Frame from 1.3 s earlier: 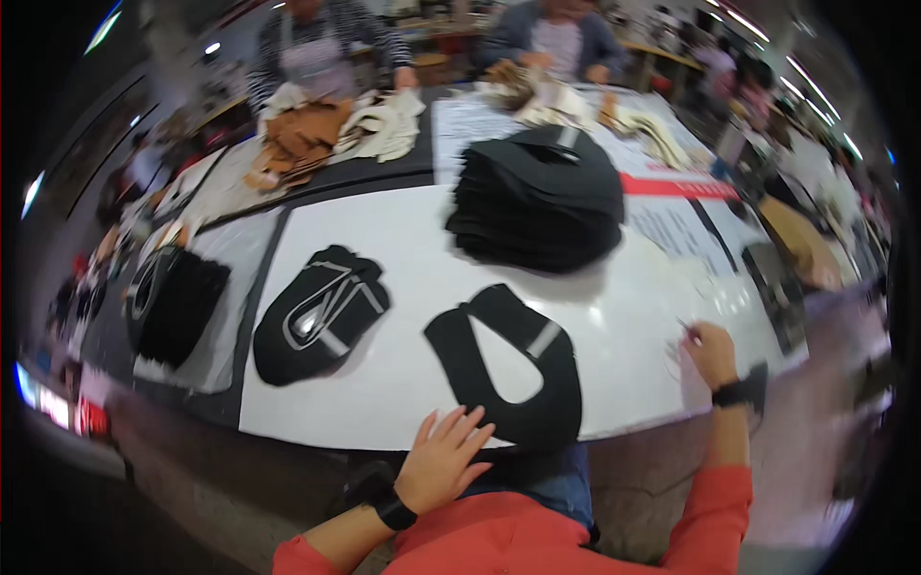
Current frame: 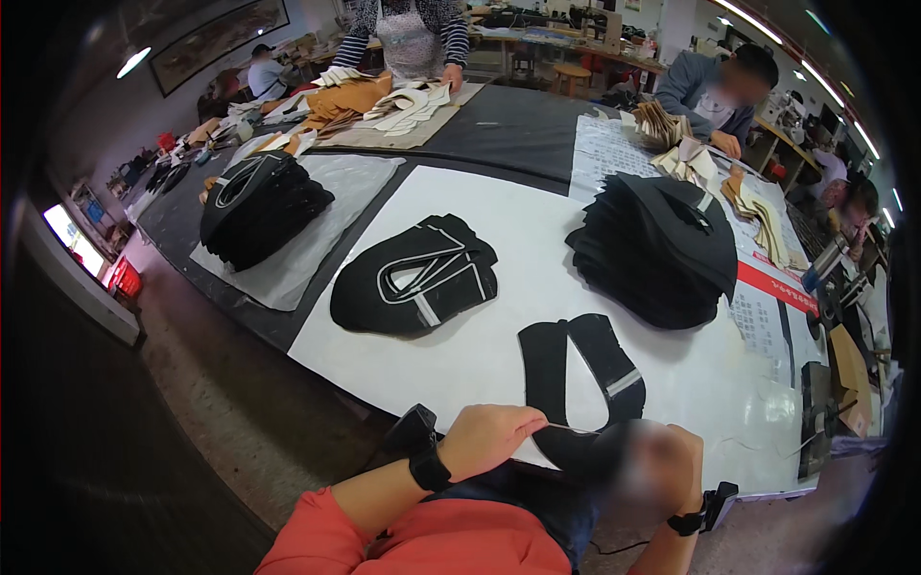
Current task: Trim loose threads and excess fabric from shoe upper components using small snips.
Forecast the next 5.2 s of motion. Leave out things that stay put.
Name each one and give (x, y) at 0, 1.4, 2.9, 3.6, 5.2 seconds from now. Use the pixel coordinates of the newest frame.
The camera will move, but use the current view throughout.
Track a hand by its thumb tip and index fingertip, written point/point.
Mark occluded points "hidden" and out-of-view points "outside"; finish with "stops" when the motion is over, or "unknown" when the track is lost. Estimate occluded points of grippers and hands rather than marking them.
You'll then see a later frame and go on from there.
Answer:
black U-shaped shoe upper: (612, 410) (592, 442) (560, 439) stops
small black thread snips: hidden (646, 408) (594, 378) (596, 374) (563, 371)
thin white tape strip: (583, 431) (615, 403) (567, 387) (572, 381) (542, 386)
left hand: (540, 429)/(544, 423) (540, 433)/(539, 424) (533, 466)/(545, 443) (524, 456)/(533, 426) (496, 441)/(511, 418)
right hand: (633, 447)/(645, 442) (625, 409)/(630, 401) (582, 384)/(582, 381) (583, 378)/(585, 375) (560, 385)/(557, 380)

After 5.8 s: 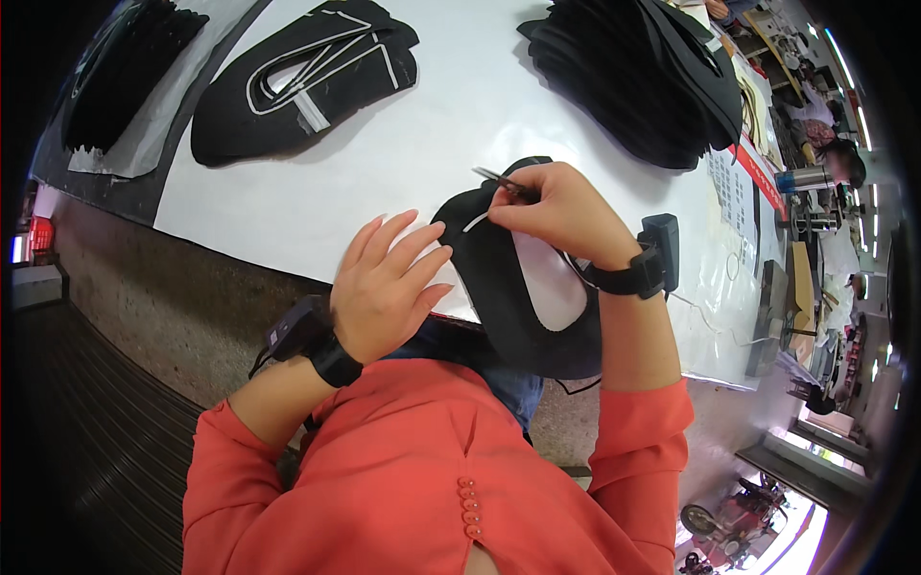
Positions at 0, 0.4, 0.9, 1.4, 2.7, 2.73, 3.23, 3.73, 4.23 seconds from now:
black U-shaped shoe upper: (507, 295) (507, 295) (507, 295) (504, 294) (598, 279) (599, 279) (610, 262) (598, 235) (590, 224)
small black thread snips: (507, 184) (491, 203) (509, 190) (502, 180) (500, 320) (499, 321) (521, 328) (541, 294) (538, 276)
thin white tape strip: (476, 220) (466, 238) (476, 229) (485, 217) (506, 245) (505, 243) (504, 249) (517, 276) (510, 270)
left hand: (433, 286)/(446, 249) (441, 285)/(439, 251) (451, 284)/(457, 243) (456, 258)/(473, 243) (458, 243)/(486, 225) (457, 243)/(487, 224) (468, 281)/(489, 237) (485, 326)/(501, 279) (485, 315)/(501, 288)
right hand: (498, 211)/(504, 214) (483, 232)/(493, 234) (496, 218)/(504, 219) (498, 209)/(508, 206) (503, 318)/(515, 270) (497, 322)/(514, 270) (517, 339)/(528, 274) (531, 302)/(535, 283) (530, 283)/(540, 292)

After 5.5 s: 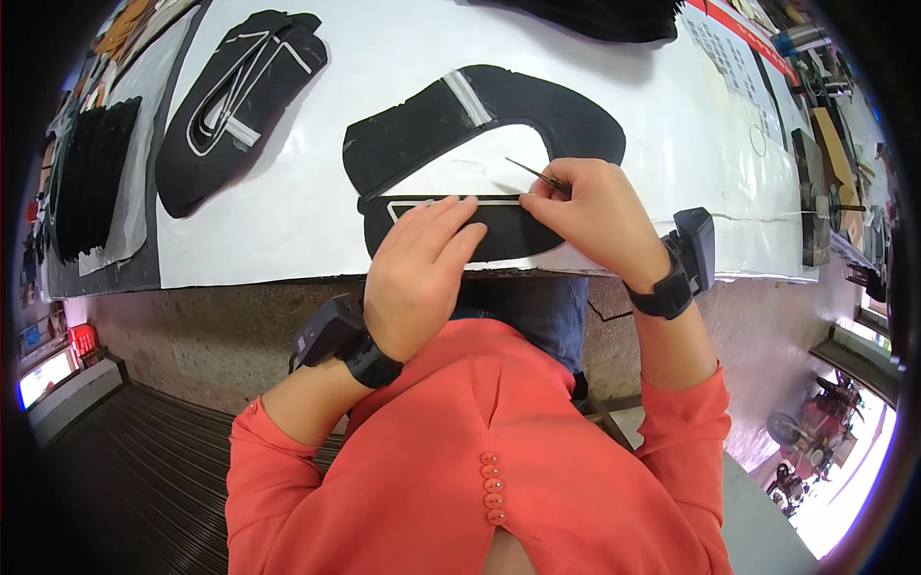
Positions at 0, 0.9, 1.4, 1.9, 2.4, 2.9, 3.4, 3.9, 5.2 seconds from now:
black U-shaped shoe upper: (554, 122) (552, 120) (544, 113) (550, 123) (554, 135) (552, 135) (559, 148) (559, 161) (432, 172)
small black thread snips: (544, 177) (566, 166) (564, 152) (565, 175) (556, 182) (557, 175) (579, 187) (564, 193) (546, 203)
thin white tape strip: (498, 203) (532, 199) (540, 192) (532, 206) (533, 212) (532, 209) (542, 213) (538, 219) (525, 228)
left hand: (460, 246)/(473, 222) (512, 252)/(533, 226) (526, 247)/(546, 221) (515, 254)/(534, 235) (507, 258)/(518, 246) (517, 258)/(527, 243) (508, 257)/(521, 245) (500, 263)/(514, 250) (487, 278)/(510, 260)
right hand: (533, 198)/(546, 199) (558, 193)/(564, 190) (563, 183)/(572, 179) (556, 198)/(566, 193) (555, 203)/(558, 196) (556, 201)/(564, 196) (558, 207)/(568, 199) (559, 216)/(564, 213) (541, 227)/(550, 225)

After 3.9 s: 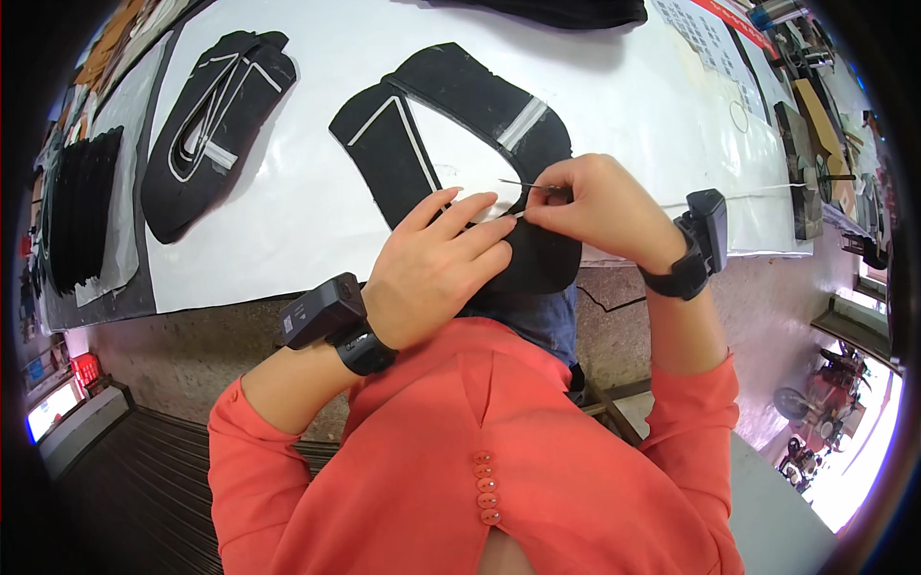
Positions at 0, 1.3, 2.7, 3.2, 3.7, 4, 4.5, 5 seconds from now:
black U-shaped shoe upper: (532, 155) (407, 177) (470, 240) (404, 177) stops
small black thread snips: (541, 187) (523, 198) (525, 176) (514, 201) (500, 197) (504, 197) (509, 195) (523, 161)
thin white tape strip: (517, 216) (504, 225) (485, 226) (493, 230) (474, 228) (484, 230) (495, 224) (507, 209)
left hand: (481, 262)/(494, 249) (471, 279)/(491, 259) (435, 252)/(438, 196) (445, 284)/(470, 260) (438, 274)/(463, 259) (447, 274)/(464, 262) (465, 268)/(483, 254) (478, 264)/(496, 245)
right hand: (537, 211)/(543, 207) (520, 223)/(530, 220) (522, 211)/(530, 208) (514, 234)/(530, 224) (499, 218)/(507, 219) (505, 223)/(520, 224) (519, 213)/(523, 210) (519, 194)/(528, 183)

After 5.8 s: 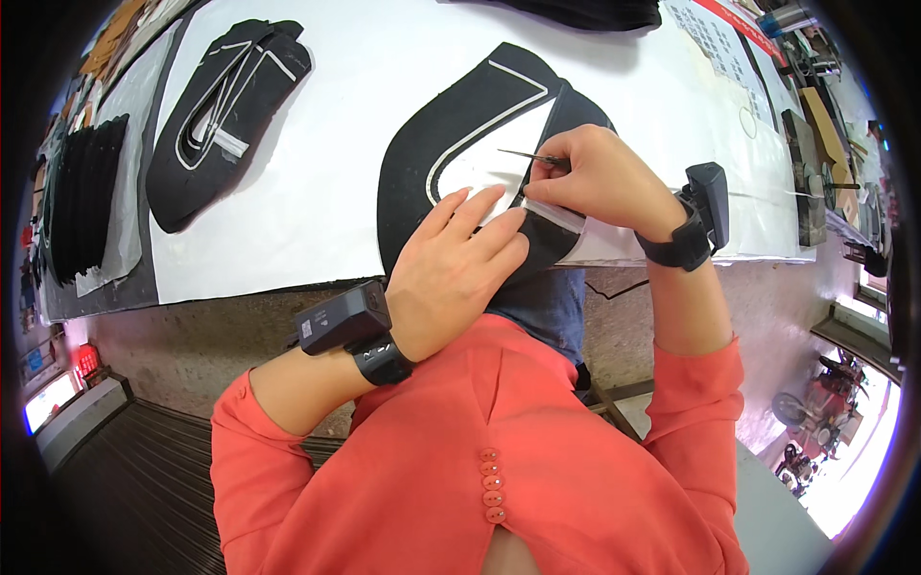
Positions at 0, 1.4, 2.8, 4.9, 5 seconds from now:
black U-shaped shoe upper: (414, 165) (423, 149) (424, 164) (430, 147) (432, 145)
small black thread snips: (540, 158) (559, 159) (584, 175) (603, 220) (600, 221)
thin white tape strip: (522, 203) (531, 196) (536, 201) (547, 180) (547, 182)
left hand: (495, 259)/(508, 244) (497, 265)/(515, 244) (506, 262)/(518, 247) (496, 197)/(552, 170) (496, 197)/(552, 170)
right hand: (541, 187)/(549, 183) (547, 180)/(559, 178) (558, 195)/(567, 190) (587, 220)/(609, 217) (584, 218)/(607, 221)

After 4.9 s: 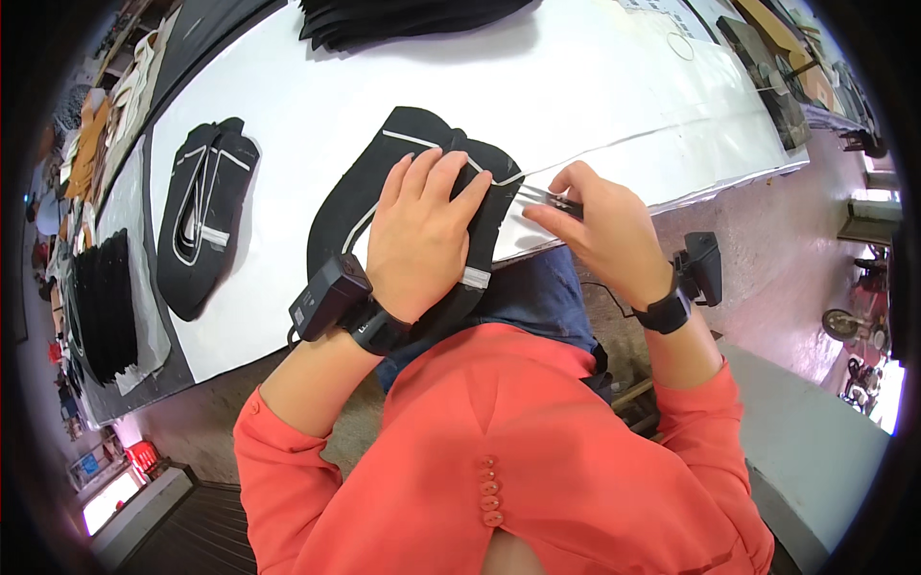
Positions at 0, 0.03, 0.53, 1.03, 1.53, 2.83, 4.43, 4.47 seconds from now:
black U-shaped shoe upper: (360, 194) (362, 192) (372, 182) (477, 238) (331, 237) (200, 172) stops
small black thread snips: (554, 201) (553, 203) (528, 178) (548, 180) (455, 249) (498, 213) (551, 175) (562, 161)
thin white tape strip: (504, 181) (504, 182) (658, 119) stops
black U-shaped shoe upper: hidden hidden hidden hidden hidden outside (452, 170) (456, 175)
left hand: (446, 214)/(487, 173) (446, 214)/(487, 173) (444, 214)/(490, 177) (386, 226)/(409, 165) (311, 315)/(317, 279) (230, 31)/(228, 8) (358, 245)/(388, 212) (366, 256)/(395, 224)
right hand: (537, 206)/(561, 196) (536, 206)/(563, 201) (519, 178)/(551, 187) (526, 172)/(549, 185) (457, 260)/(470, 246) (488, 221)/(490, 210) (513, 171)/(534, 183) (526, 152)/(548, 168)

